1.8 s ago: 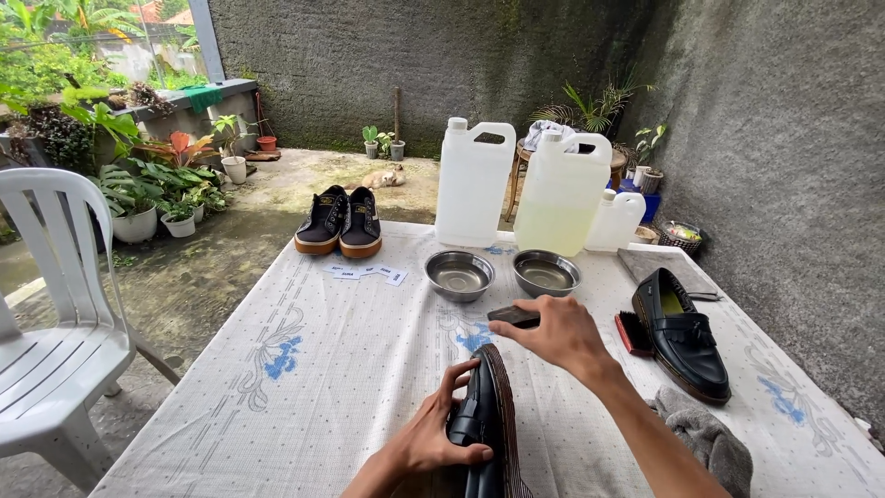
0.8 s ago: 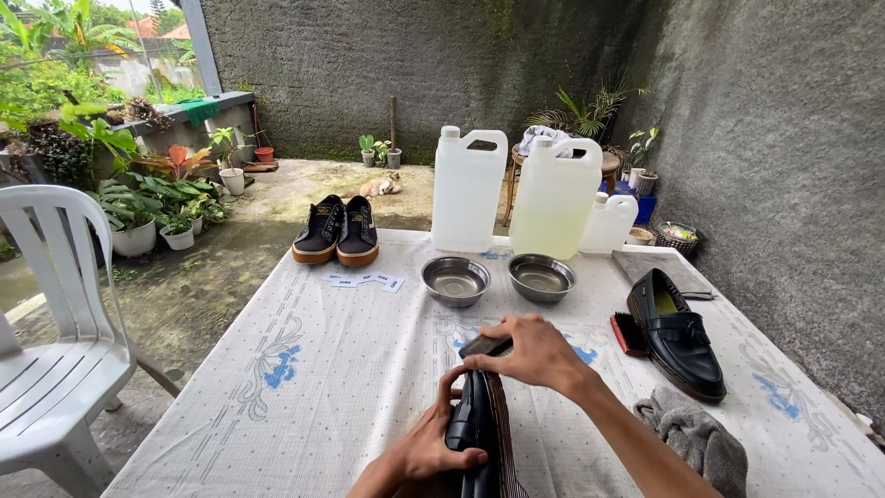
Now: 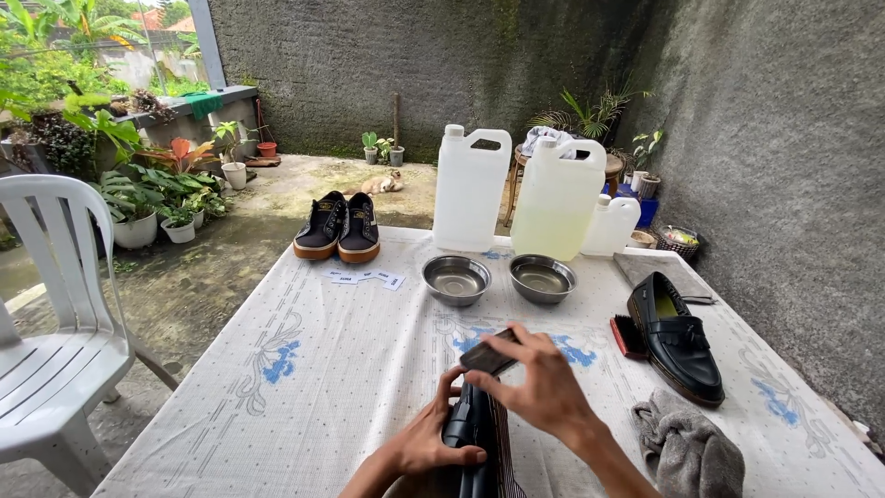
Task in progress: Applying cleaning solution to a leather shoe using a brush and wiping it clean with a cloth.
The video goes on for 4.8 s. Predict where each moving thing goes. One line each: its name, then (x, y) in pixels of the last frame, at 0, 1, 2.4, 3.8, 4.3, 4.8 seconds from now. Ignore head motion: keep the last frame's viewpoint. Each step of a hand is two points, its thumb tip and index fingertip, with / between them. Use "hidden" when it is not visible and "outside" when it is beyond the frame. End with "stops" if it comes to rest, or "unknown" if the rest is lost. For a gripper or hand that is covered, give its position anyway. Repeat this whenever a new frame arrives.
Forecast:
dark scrub brush with pale bristles: (491, 354) (525, 337) (524, 361) (506, 418) (535, 406) (558, 403)
right hand: (469, 379)/(485, 334) (497, 355)/(522, 318) (502, 382)/(522, 341) (478, 450)/(507, 390) (509, 429)/(541, 380) (530, 425)/(562, 379)

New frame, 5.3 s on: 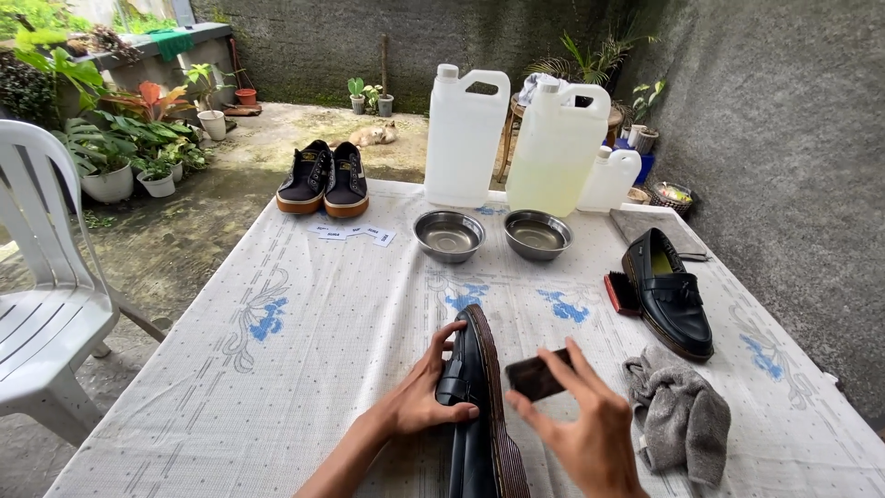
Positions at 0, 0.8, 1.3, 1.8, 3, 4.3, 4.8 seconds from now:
dark scrub brush with pale bristles: (539, 375) (511, 304) (496, 279) hidden (500, 308) (526, 329) (528, 328)
right hand: (510, 402)/(543, 348) (490, 325)/(511, 283) (474, 293)/(492, 279) (463, 289)/(486, 286) (483, 326)/(492, 291) (502, 352)/(516, 308) (507, 351)/(518, 309)

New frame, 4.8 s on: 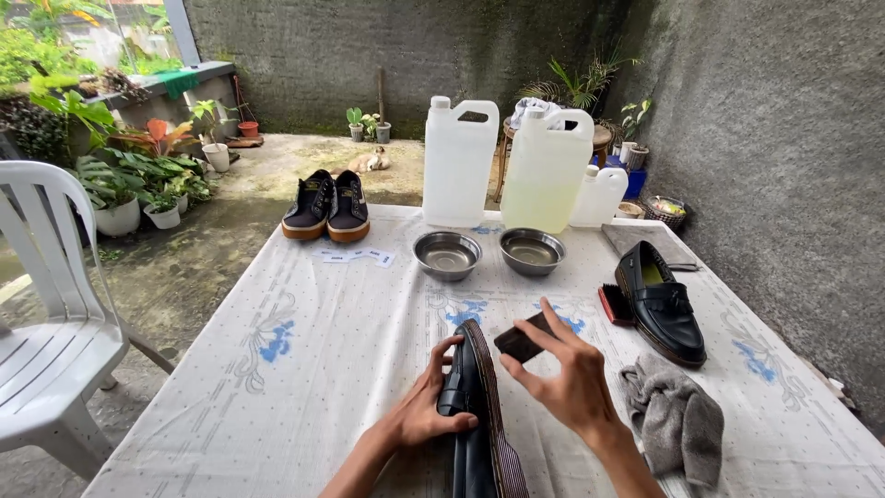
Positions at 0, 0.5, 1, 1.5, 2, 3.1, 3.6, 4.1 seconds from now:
dark scrub brush with pale bristles: (526, 339) (508, 359) (501, 389) (511, 377) (523, 331) (491, 341) (479, 346) (480, 344)
right hand: (506, 361)/(515, 322) (489, 391)/(497, 339) (477, 418)/(486, 378) (487, 401)/(500, 358) (496, 351)/(518, 314) (471, 361)/(480, 333) (460, 362)/(470, 326) (457, 366)/(468, 326)

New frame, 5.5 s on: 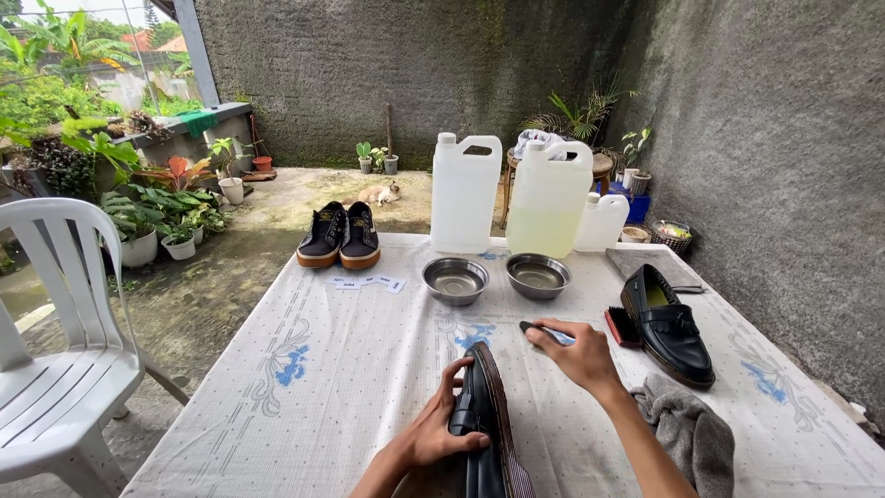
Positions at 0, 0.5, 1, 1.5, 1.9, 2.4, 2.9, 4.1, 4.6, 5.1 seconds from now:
dark scrub brush with pale bristles: (542, 332) (584, 376) (614, 419) (581, 425) stops
gray cloth: (690, 432) (690, 432) (690, 432) (671, 414) (505, 355) (501, 370) (507, 419) (508, 414) (536, 414) (533, 465)
left hand: (486, 440)/(473, 361) (485, 432)/(472, 353) (485, 427)/(470, 355) (486, 422)/(471, 356) (487, 428)/(466, 357) (489, 425)/(459, 362) (485, 438)/(463, 343) stops
right hand: (530, 333)/(533, 325) (592, 384)/(598, 371) (601, 483)/(613, 449) (678, 410)/(680, 380) (500, 343)/(486, 320) (477, 345)/(471, 340) (497, 424)/(493, 421) (502, 427)/(490, 418) (524, 395)/(505, 374) (523, 487)/(501, 450)

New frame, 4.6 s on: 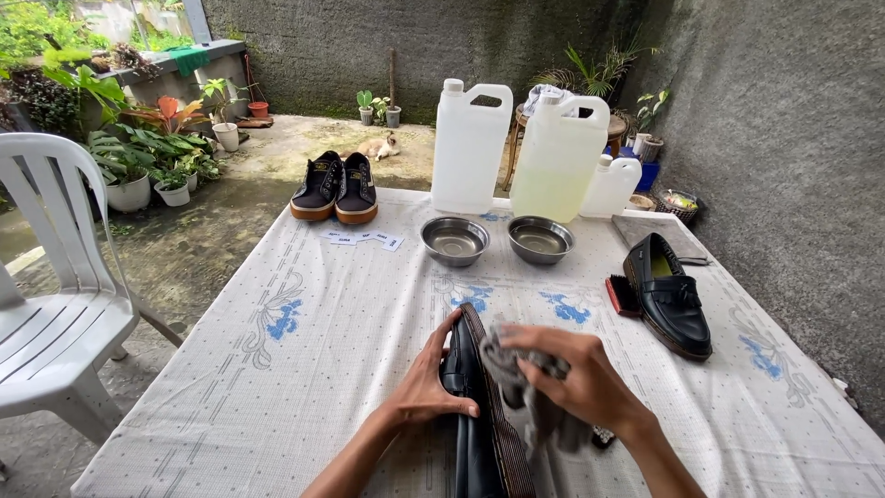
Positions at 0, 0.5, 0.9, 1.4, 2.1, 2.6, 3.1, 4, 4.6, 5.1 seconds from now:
gray cloth: (532, 385) (525, 433) (509, 366) (498, 387) (500, 347) (509, 413) (513, 346) (558, 433) (527, 437) (530, 397)
right hand: (521, 365)/(502, 342) (513, 452)/(493, 416) (502, 359)/(489, 325) (491, 405)/(480, 385) (475, 329)/(468, 307) (505, 431)/(490, 415) (493, 325)/(487, 301) (559, 428)/(534, 422) (530, 458)/(509, 446) (517, 387)/(501, 366)

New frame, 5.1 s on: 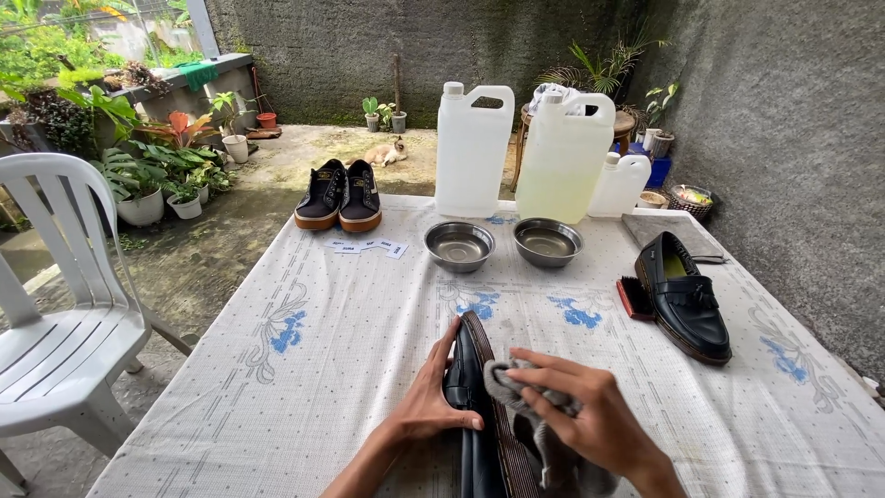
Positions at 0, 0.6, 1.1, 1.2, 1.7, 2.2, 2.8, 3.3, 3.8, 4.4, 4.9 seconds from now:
black leather loafer: (477, 409) (478, 410) (474, 411) (473, 409) (476, 408) (480, 408) (471, 391) (462, 388) (500, 367) (484, 341) (504, 343)
gray cloth: (536, 412) (559, 441) (504, 354) (505, 356) (530, 432) (636, 377) (707, 407) (728, 420) stops
left hand: (482, 425)/(456, 318) (482, 425)/(456, 317) (483, 423)/(450, 319) (483, 422)/(451, 320) (480, 424)/(453, 317) (484, 420)/(454, 316) (473, 386)/(430, 296) (461, 359)/(407, 294) (430, 340)/(417, 290) (410, 327)/(399, 315) (444, 351)/(433, 319)
right hand: (523, 401)/(507, 378) (543, 421)/(521, 406) (463, 319)/(460, 308) (469, 321)/(466, 309) (516, 448)/(509, 437) (672, 327)/(667, 310) (681, 385)/(692, 367) (502, 455)/(503, 386) (575, 424)/(557, 389) (585, 332)/(546, 334) (573, 338)/(587, 309)

